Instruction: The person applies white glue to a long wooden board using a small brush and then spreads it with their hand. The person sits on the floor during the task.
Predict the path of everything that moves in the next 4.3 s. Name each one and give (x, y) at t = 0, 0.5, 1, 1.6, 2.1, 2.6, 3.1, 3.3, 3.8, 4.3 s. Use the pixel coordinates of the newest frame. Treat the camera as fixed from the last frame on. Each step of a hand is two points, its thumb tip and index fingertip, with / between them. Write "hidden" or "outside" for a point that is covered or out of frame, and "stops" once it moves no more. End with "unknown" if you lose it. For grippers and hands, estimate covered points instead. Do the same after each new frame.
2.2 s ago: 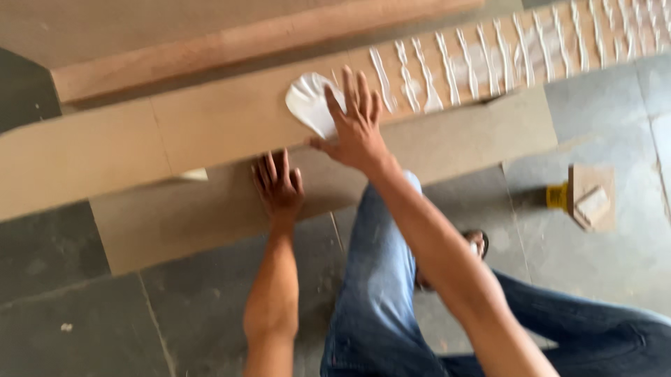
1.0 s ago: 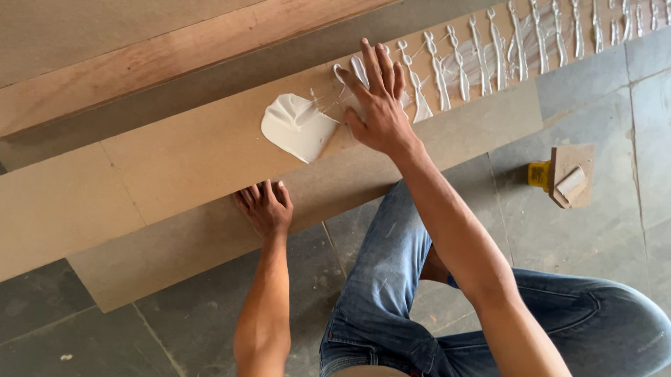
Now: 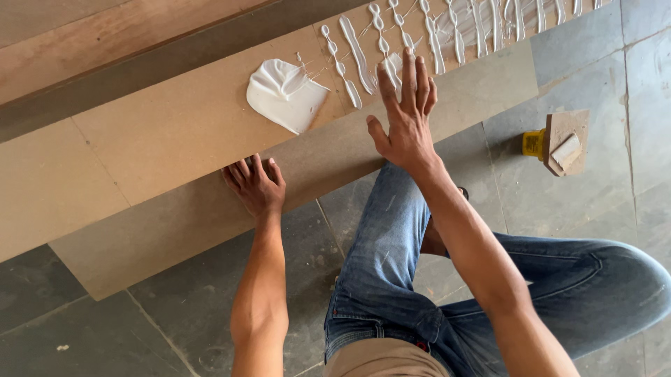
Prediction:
left hand: (269, 157)/(251, 149) (269, 157)/(252, 150) (269, 158)/(252, 148) (269, 158)/(254, 152) (268, 157)/(250, 151) (269, 160)/(249, 148) (270, 159)/(252, 147) (271, 159)/(251, 145) (239, 204)/(233, 181) (246, 194)/(237, 171)
right hand: (371, 117)/(381, 67) (346, 138)/(345, 92) (281, 148)/(287, 86) (296, 82)/(299, 33) (318, 137)/(322, 90) (317, 155)/(322, 105) (270, 141)/(291, 76) (267, 149)/(283, 95) (289, 120)/(266, 83) (278, 98)/(256, 54)

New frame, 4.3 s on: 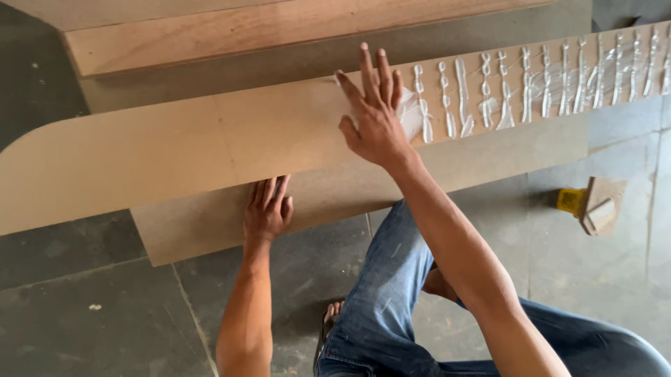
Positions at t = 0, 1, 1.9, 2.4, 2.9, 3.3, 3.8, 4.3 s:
right hand: (348, 120)/(339, 78) (355, 170)/(348, 130) (359, 135)/(376, 107) (412, 145)/(406, 130) (344, 130)/(332, 98) (334, 117)/(325, 81) (341, 151)/(331, 117) (342, 191)/(335, 155)

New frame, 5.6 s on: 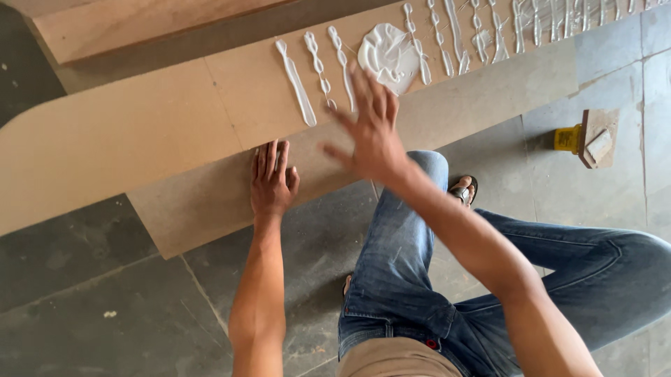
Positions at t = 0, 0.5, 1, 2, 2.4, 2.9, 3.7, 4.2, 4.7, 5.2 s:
left hand: (293, 169)/(285, 142) (294, 167)/(286, 140) (298, 165)/(288, 143) (268, 172)/(255, 154) (263, 177)/(249, 158) stops
right hand: (322, 148)/(326, 101) (314, 115)/(319, 64) (329, 159)/(339, 107) (329, 122)/(347, 62) (324, 100)/(328, 49) (346, 174)/(353, 133) (300, 124)/(309, 65) (369, 99)/(395, 44) (399, 93)/(417, 59) (443, 87)/(446, 67)

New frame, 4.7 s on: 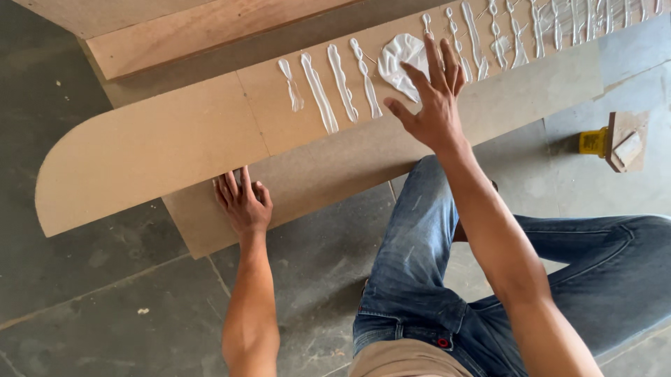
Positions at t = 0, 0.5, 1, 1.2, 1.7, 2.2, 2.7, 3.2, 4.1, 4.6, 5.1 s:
right hand: (386, 101)/(402, 68) (430, 94)/(432, 74) (314, 106)/(293, 77) (319, 115)/(301, 84) (335, 175)/(320, 140) (285, 117)/(272, 69) (297, 136)/(276, 92) (310, 183)/(293, 143) (379, 108)/(402, 73) (301, 132)/(291, 96) (255, 122)/(243, 78)

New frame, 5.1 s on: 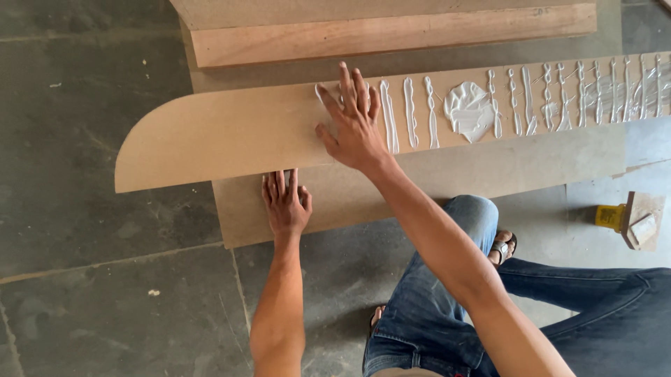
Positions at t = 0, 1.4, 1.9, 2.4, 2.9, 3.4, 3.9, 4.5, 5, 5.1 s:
left hand: (302, 187)/(292, 166) (303, 188)/(295, 166) (304, 191)/(295, 166) (303, 187)/(293, 169) (302, 181)/(293, 184) (315, 174)/(306, 170) (305, 184)/(305, 161) (302, 187)/(297, 167) (299, 181)/(295, 159) (298, 181)/(294, 159)
right hand: (319, 127)/(321, 87) (303, 147)/(304, 100) (303, 205)/(306, 153) (429, 135)/(463, 95) (441, 127)/(459, 90) (473, 110)/(478, 91) (388, 137)/(384, 102) (353, 121)/(353, 78) (357, 159)/(356, 114) (356, 166)/(355, 124)

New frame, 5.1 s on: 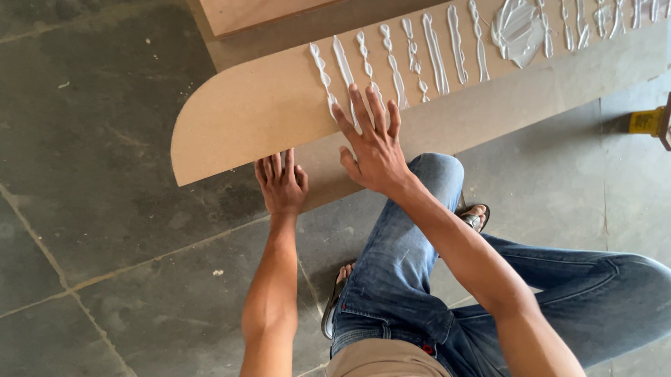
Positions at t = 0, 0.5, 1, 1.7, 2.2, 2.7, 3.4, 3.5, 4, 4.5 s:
right hand: (345, 152)/(336, 107) (304, 118)/(302, 65) (300, 137)/(308, 79) (489, 61)/(530, 29) (510, 55)/(543, 25) (497, 70)/(531, 38) (455, 87)/(447, 64) (415, 100)/(415, 54) (325, 97)/(305, 49) (341, 157)/(325, 114)

